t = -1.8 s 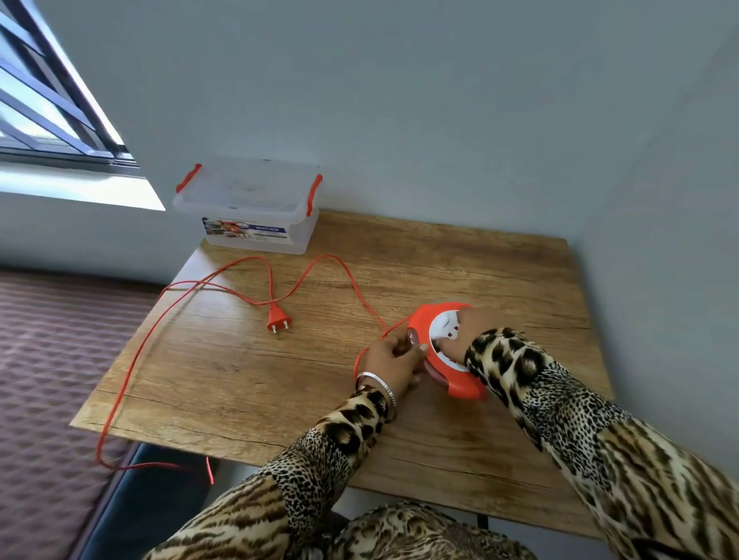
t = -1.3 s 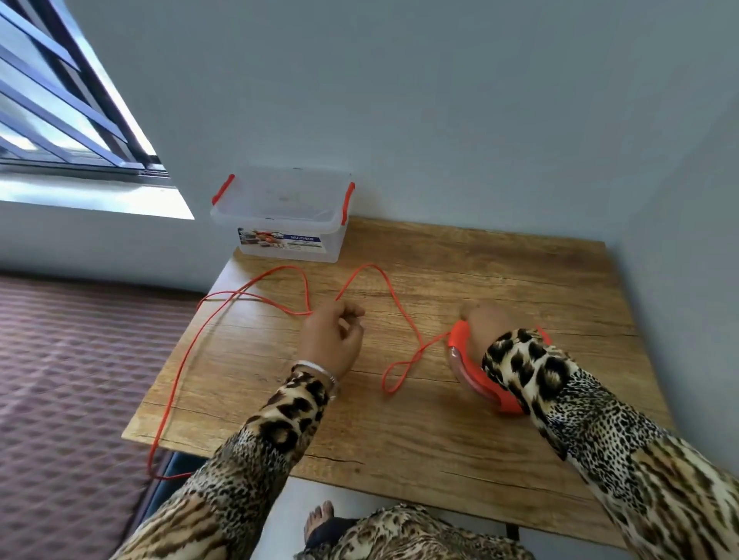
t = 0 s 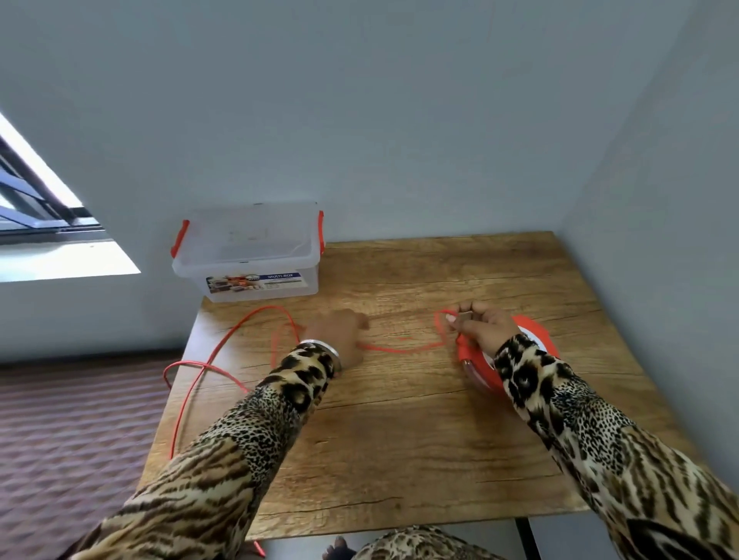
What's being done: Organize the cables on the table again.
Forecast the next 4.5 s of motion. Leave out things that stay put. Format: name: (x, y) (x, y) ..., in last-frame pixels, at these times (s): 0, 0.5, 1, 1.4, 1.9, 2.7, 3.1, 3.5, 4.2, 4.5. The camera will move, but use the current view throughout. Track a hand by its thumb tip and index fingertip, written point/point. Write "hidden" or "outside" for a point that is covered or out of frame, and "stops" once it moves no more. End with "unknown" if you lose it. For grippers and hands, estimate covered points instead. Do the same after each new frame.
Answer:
orange power cord with plug: (372, 348) (341, 339) (328, 268) (370, 260) (298, 255) (343, 259) (311, 265) (306, 229) (397, 477) (345, 312)
left hand: (376, 356)/(376, 332) (419, 337)/(415, 348) (355, 214)/(377, 215) (359, 224)/(379, 241) (238, 291)/(251, 308) (318, 245)/(322, 282) (204, 350)/(215, 354) (290, 243)/(304, 248) (303, 436)/(287, 399) (292, 401)/(273, 360)
right hand: (446, 320)/(446, 317) (449, 296)/(450, 310) (435, 296)/(447, 293) (339, 280)/(332, 279) (473, 172)/(475, 170) (324, 261)/(310, 268) (482, 188)/(473, 187) (284, 351)/(296, 323) (403, 238)/(411, 250) (353, 313)/(365, 296)

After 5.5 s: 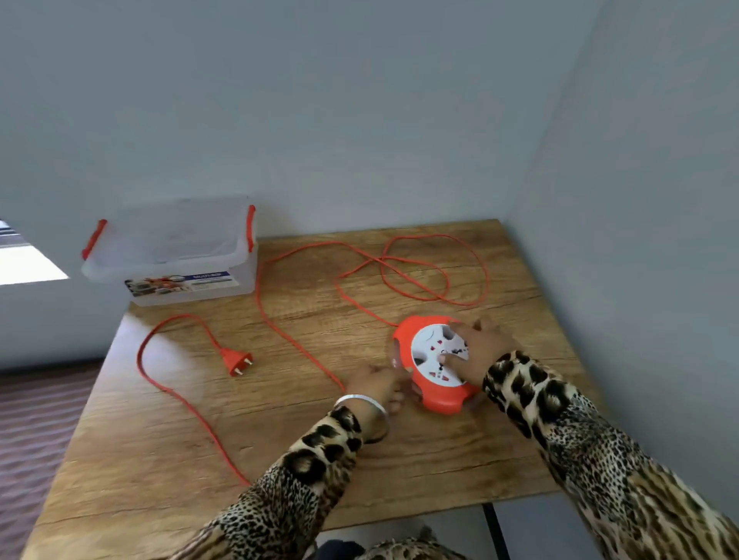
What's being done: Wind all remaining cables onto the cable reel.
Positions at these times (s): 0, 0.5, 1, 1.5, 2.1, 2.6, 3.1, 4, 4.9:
orange and white cable reel: (436, 360) (435, 363) (434, 354) (430, 331) (453, 347) (480, 333) (475, 321) (453, 337) (486, 292)
orange power cord with plug: (300, 349) (300, 349) (300, 349) (296, 332) (302, 334) (315, 336) (324, 345) (297, 334) (313, 339)
left hand: (414, 372)/(409, 376) (397, 361)/(399, 361) (399, 361)/(401, 348) (393, 355)/(390, 342) (423, 369)/(406, 350) (450, 359)/(424, 324) (417, 334)/(407, 309) (417, 304)/(377, 242) (435, 324)/(426, 291)
right hand: (437, 356)/(446, 327) (435, 373)/(401, 351) (427, 369)/(397, 336) (416, 349)/(431, 314) (428, 367)/(440, 324) (442, 340)/(462, 326) (455, 332)/(444, 341) (423, 355)/(402, 311) (451, 289)/(460, 292)

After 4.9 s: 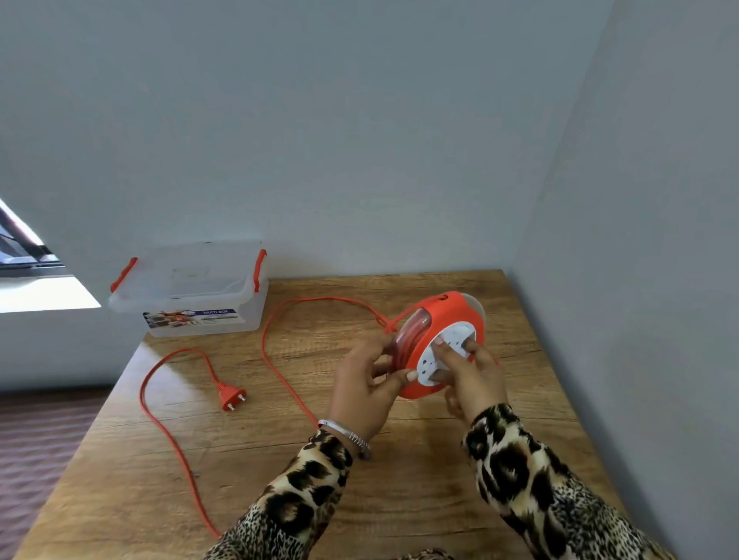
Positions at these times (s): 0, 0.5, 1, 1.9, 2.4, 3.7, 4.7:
orange and white cable reel: (438, 344) (410, 338) (409, 393) (418, 359) (428, 355) (418, 367) (436, 348)
orange power cord with plug: (283, 379) (279, 376) (270, 363) (273, 369) (267, 376) (270, 377) (270, 365)
left hand: (415, 372)/(408, 339) (376, 352)/(377, 348) (381, 369)/(388, 367) (399, 354)/(400, 341) (405, 377)/(395, 354) (391, 363)/(394, 350) (393, 336)/(406, 330)
right hand: (434, 338)/(447, 341) (445, 368)/(446, 352) (420, 408)/(381, 370) (405, 371)/(425, 330) (435, 349)/(429, 361) (420, 391)/(400, 345) (430, 338)/(451, 335)

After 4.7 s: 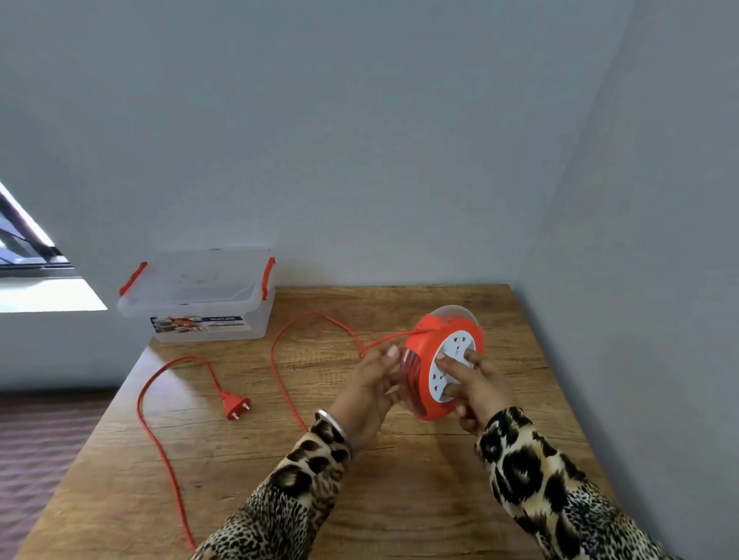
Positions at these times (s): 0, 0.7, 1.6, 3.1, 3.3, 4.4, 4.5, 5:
orange and white cable reel: (443, 363) (477, 360) (425, 373) (422, 348) (408, 355) (420, 345) (422, 351) (431, 349)
orange power cord with plug: (277, 375) (267, 339) (363, 449) (324, 398) (347, 324) (348, 319) (349, 323) (290, 443)
left hand: (401, 349)/(414, 344) (317, 292)/(322, 291) (408, 387)/(401, 361) (400, 363)/(393, 336) (385, 354)/(385, 338) (408, 346)/(402, 324) (413, 346)/(405, 323) (416, 370)/(406, 338)
right hand: (438, 352)/(459, 350) (461, 351)/(490, 349) (459, 380)/(461, 354) (434, 348)/(438, 349) (437, 387)/(419, 357) (405, 369)/(422, 329) (403, 368)/(425, 334) (438, 343)/(428, 361)

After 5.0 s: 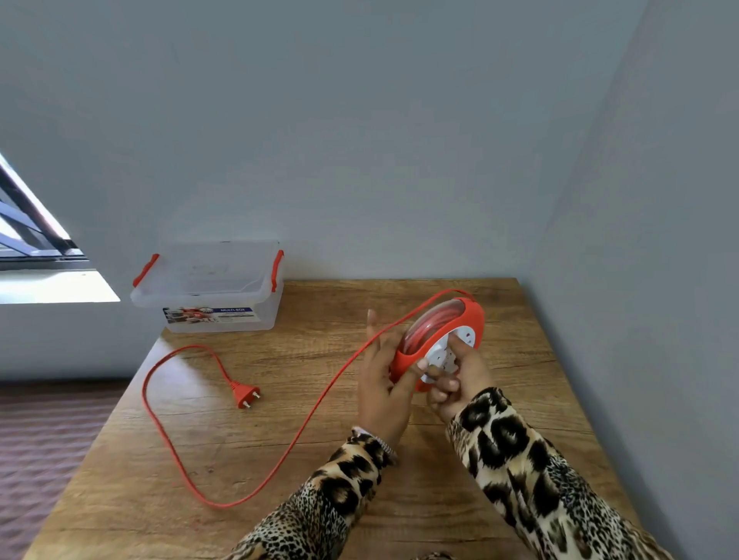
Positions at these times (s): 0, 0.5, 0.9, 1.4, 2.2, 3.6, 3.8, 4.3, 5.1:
orange and white cable reel: (440, 341) (410, 345) (414, 377) (424, 364) (431, 356) (400, 382) (401, 372) (404, 365) (415, 440)
orange power cord with plug: (300, 431) (346, 320) (375, 317) (153, 417) (292, 335) (283, 359) (279, 351) (286, 300) (351, 306)
left hand: (425, 361)/(415, 328) (382, 343)/(382, 329) (396, 347)/(399, 339) (406, 339)/(407, 327) (413, 379)/(399, 351) (377, 385)/(374, 373) (382, 387)/(370, 373) (388, 393)/(373, 379) (386, 413)/(391, 402)
right hand: (447, 335)/(436, 352) (430, 365)/(427, 340) (434, 400)/(389, 361) (424, 381)/(406, 335) (436, 356)/(428, 367) (405, 398)/(384, 358) (397, 390)/(395, 347) (400, 370)/(422, 356) (432, 440)/(390, 439)

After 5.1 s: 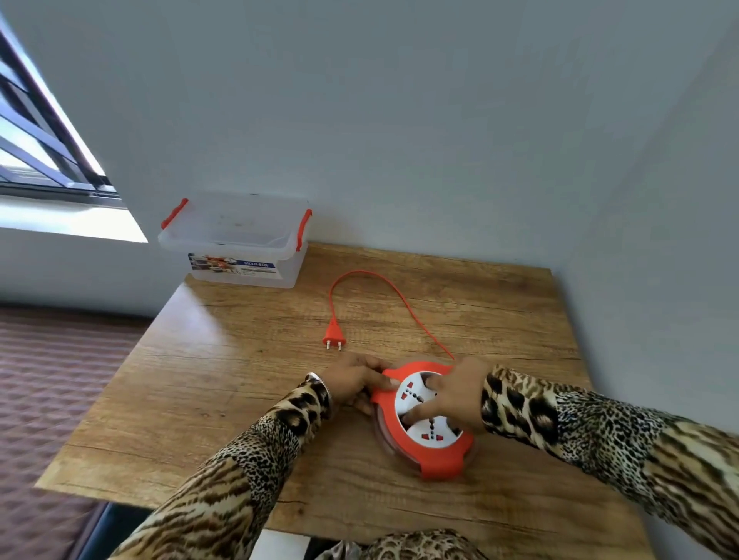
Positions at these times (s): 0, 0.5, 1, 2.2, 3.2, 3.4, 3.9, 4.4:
orange and white cable reel: (424, 416) (426, 365) (423, 380) (430, 371) (404, 407) (407, 407) (409, 379) (415, 374)
orange power cord with plug: (375, 275) (379, 265) (312, 329) (333, 392) (398, 342) (398, 341) (357, 326) (377, 314)
left hand: (398, 386)/(403, 376) (406, 380)/(399, 370) (402, 378)/(396, 381) (406, 369)/(403, 364) (393, 367)/(394, 369) (396, 367)/(396, 362) (392, 356)/(392, 348) (392, 365)/(385, 355)
right hand: (441, 419)/(399, 412) (424, 378)/(415, 336) (437, 381)/(408, 353) (415, 362)/(442, 338) (428, 415)/(385, 401) (421, 417)/(379, 400) (420, 396)/(388, 357) (417, 386)/(405, 343)

